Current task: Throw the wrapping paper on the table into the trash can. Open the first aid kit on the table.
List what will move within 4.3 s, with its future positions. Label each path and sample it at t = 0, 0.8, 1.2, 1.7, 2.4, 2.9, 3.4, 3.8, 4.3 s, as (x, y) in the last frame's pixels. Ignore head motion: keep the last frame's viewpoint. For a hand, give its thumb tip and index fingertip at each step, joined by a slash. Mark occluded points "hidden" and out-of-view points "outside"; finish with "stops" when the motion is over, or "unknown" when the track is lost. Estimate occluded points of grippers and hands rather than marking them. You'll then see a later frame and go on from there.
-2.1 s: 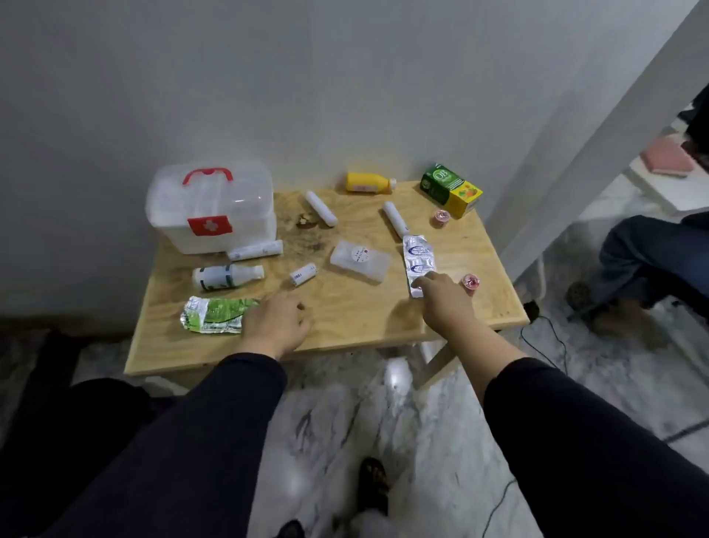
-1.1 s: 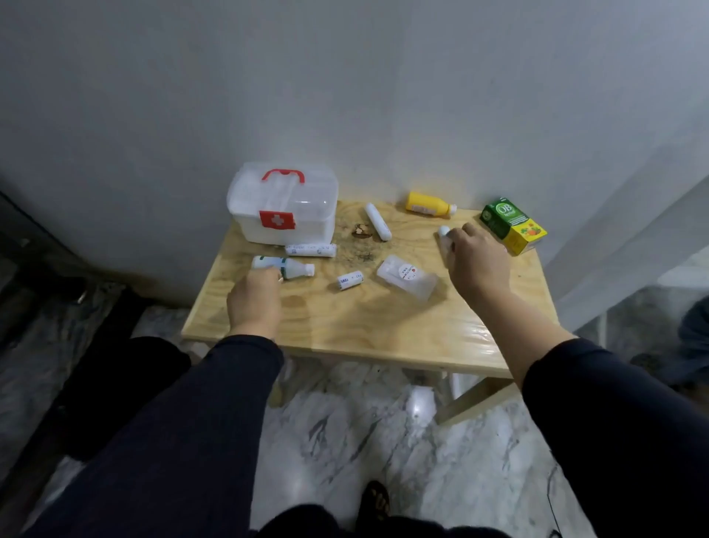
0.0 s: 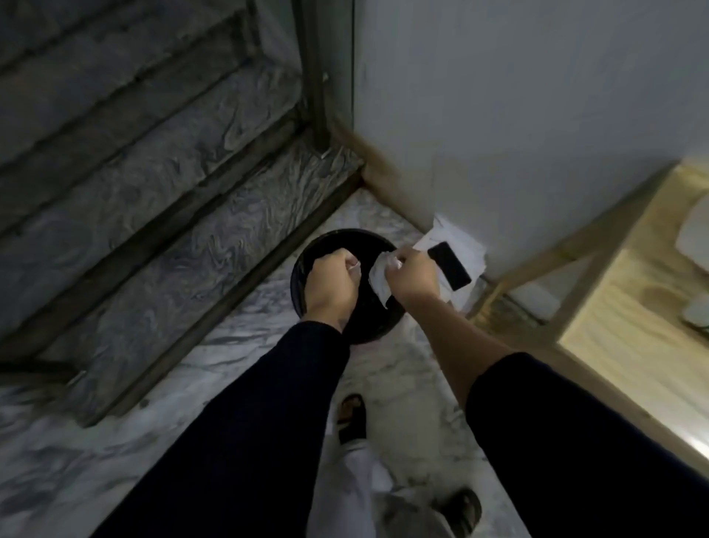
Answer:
white first aid kit with red handle: (696, 233) (696, 233) (696, 233) (696, 233) outside outside outside outside outside
left hand: (353, 264)/(354, 266) (429, 209)/(438, 199) outside outside outside outside outside outside outside
right hand: (396, 259)/(392, 259) (494, 226)/(484, 210) outside outside outside outside outside outside outside

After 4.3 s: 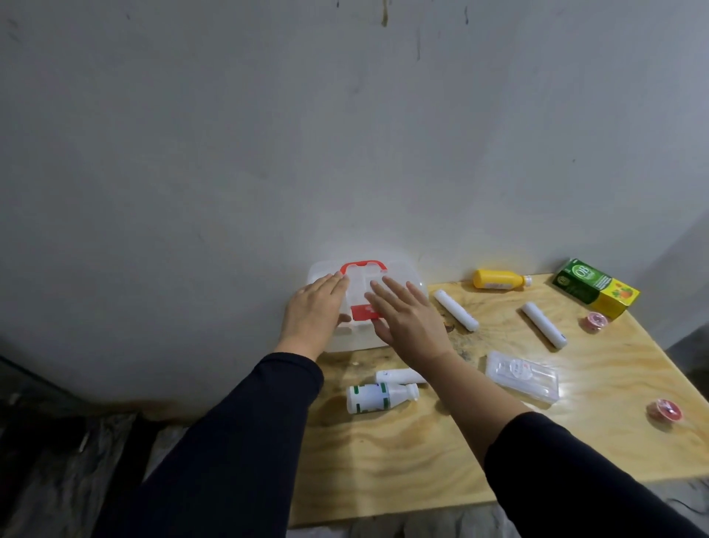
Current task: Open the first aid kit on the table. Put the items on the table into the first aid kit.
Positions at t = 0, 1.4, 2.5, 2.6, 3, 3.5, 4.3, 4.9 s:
green and yellow medicine box: (596, 287) (596, 287) (596, 287) (596, 287) (595, 283) (582, 257) (404, 302) (380, 310)
left hand: (349, 309)/(346, 264) (367, 254)/(378, 218) (589, 310)/(572, 294) (590, 306)/(574, 292) (577, 304)/(561, 293) (552, 284)/(530, 272) (366, 344)/(342, 310) (359, 340)/(344, 319)
right hand: (377, 321)/(373, 294) (427, 310)/(443, 287) (651, 320)/(650, 297) (648, 310)/(649, 289) (614, 306)/(620, 287) (610, 271)/(609, 249) (417, 301)/(416, 276) (392, 311)/(379, 294)

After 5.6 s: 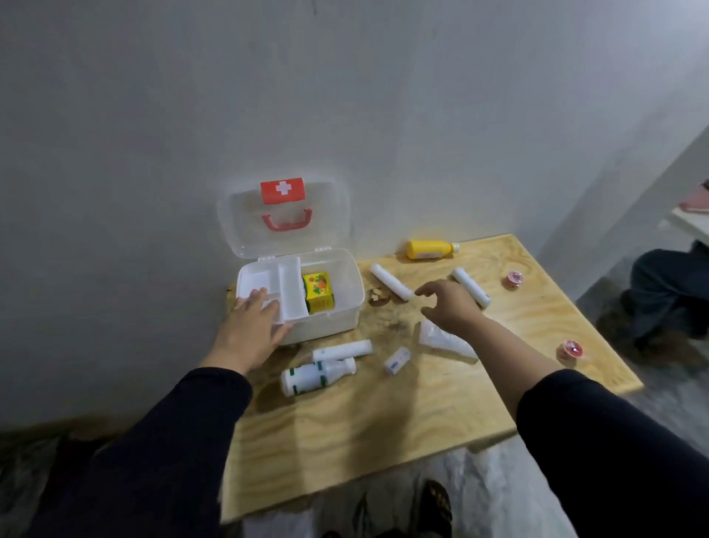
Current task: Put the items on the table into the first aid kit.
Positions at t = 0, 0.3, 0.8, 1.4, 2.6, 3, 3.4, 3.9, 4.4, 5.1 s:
clear plastic bottle: (446, 339) (445, 334) (410, 280) (318, 278) hidden (316, 282) stops
yellow bottle with white cap: (431, 250) (431, 250) (431, 250) (431, 250) (431, 250) (430, 250) (428, 250) (408, 233) (341, 263) (337, 279)
left hand: (290, 318)/(276, 299) (289, 319)/(276, 301) (292, 318)/(279, 298) (290, 320)/(279, 300) (403, 261)/(395, 261) (429, 261)/(416, 263) (423, 263)/(411, 265) (381, 259)/(372, 252) (329, 308)/(300, 290) (321, 309)/(293, 283)
right hand: (424, 307)/(418, 291) (456, 349)/(454, 327) (420, 297)/(422, 269) (328, 283)/(325, 269) (444, 259)/(435, 248) (462, 248)/(450, 237) (456, 245)/(447, 240) (417, 203)/(412, 195) (341, 240)/(337, 227) (337, 279)/(327, 271)

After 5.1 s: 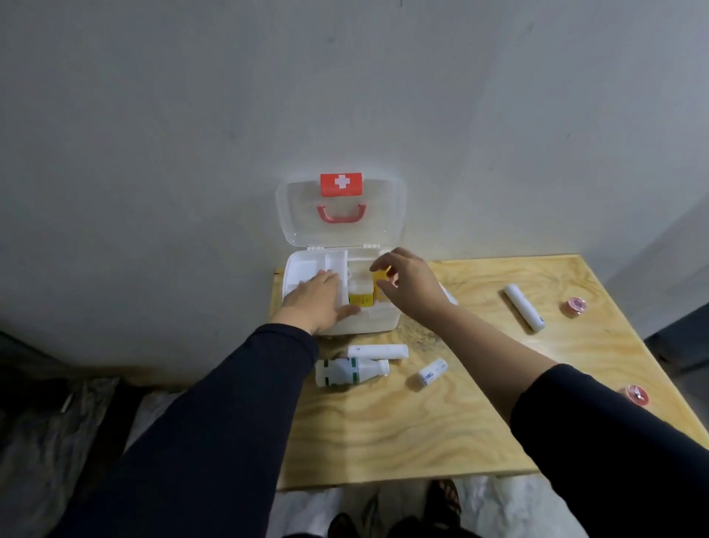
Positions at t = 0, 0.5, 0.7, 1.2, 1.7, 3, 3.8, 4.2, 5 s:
white bottle with green label: (350, 371) (350, 371) (352, 369) (382, 318) (390, 282) stops
long white bandage roll: (448, 295) (448, 295) (448, 295) hidden hidden hidden (434, 290) (458, 272) (362, 229)
long white bandage roll: (524, 307) (524, 307) (524, 307) (524, 307) (524, 307) (524, 307) (440, 273) (468, 264) (381, 226)
left hand: (362, 307)/(337, 277) (347, 307)/(328, 275) (348, 308)/(328, 275) (346, 308)/(327, 276) (347, 308)/(327, 279) (490, 277)/(477, 278) (442, 310)/(426, 307) (449, 307)/(431, 308) (349, 290)/(335, 266)
right hand: (382, 280)/(373, 270) (380, 381)/(372, 364) (381, 380)/(375, 363) (392, 301)/(386, 279) (393, 266)/(387, 248) (544, 290)/(531, 283) (433, 286)/(439, 284) (445, 264)/(474, 286) (363, 238)/(368, 238)

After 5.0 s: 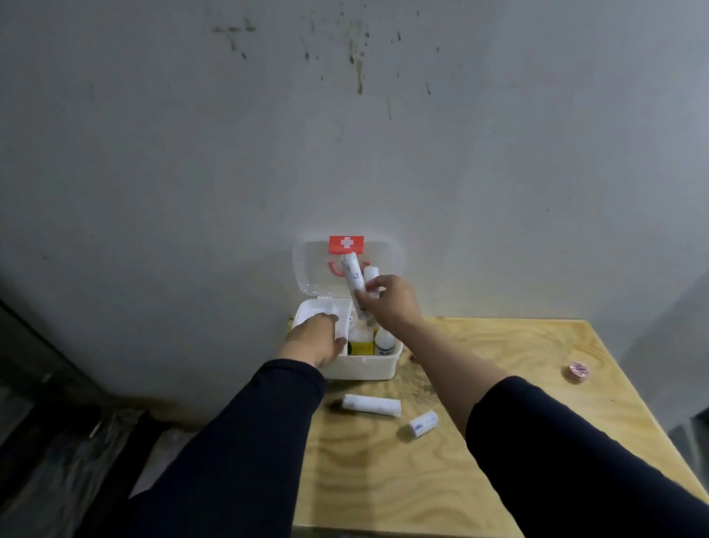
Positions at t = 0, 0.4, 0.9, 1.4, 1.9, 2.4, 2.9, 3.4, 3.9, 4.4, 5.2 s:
long white bandage roll: (356, 282) (354, 316) (353, 329) stops
long white bandage roll: (372, 281) (366, 309) (359, 340) stops
long white bandage roll: (371, 405) (371, 405) (371, 405) (371, 405) (371, 405) (348, 404) (327, 315) (328, 340) (334, 337) stops
short white bandage roll: (423, 424) (423, 424) (423, 424) (423, 424) (409, 414) (366, 405) (343, 322) (327, 317) (313, 341) stops
left hand: (344, 335)/(336, 313) (318, 358)/(318, 352) (322, 352)/(317, 350) (320, 348)/(318, 352) (318, 346)/(317, 353) (319, 347)/(317, 355) (317, 344)/(297, 314) (316, 344)/(296, 313) (316, 339)/(303, 314) (457, 351)/(447, 350) (565, 404)/(548, 400)
right hand: (356, 289)/(363, 290) (351, 330)/(360, 322) (362, 343)/(366, 333) (410, 378)/(403, 372) (412, 416)/(402, 402) (374, 408)/(368, 405) (335, 323)/(342, 327) (321, 322)/(330, 314) (322, 314)/(326, 304) (494, 349)/(492, 340) (619, 422)/(602, 414)

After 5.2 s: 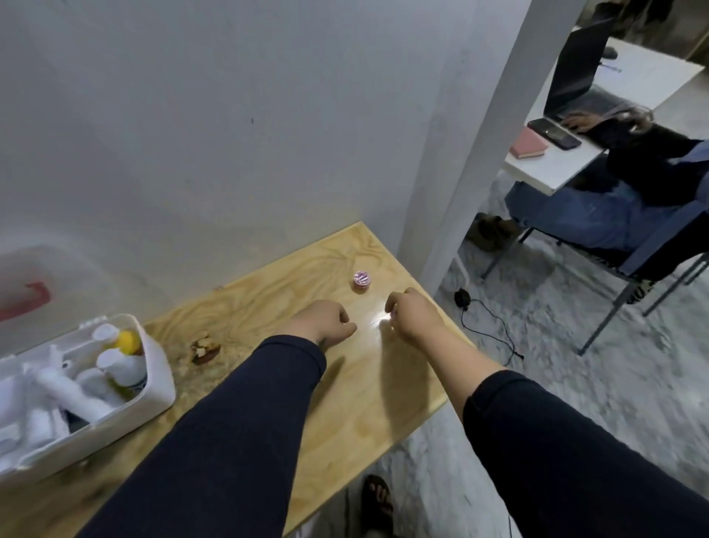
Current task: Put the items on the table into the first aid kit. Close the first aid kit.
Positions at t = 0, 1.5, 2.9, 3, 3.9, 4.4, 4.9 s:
white first aid kit with red handle: (75, 388) (75, 388) (75, 388) (75, 388) (22, 421) (54, 415) (66, 396)
small red cup with foil lid: (360, 281) outside outside stops
left hand: (354, 325)/(344, 325) outside (10, 464)/outside (2, 456)/outside outside outside (28, 452)/outside
right hand: (399, 313)/(388, 311) outside outside outside outside (72, 471)/(73, 441) (75, 432)/(39, 377)

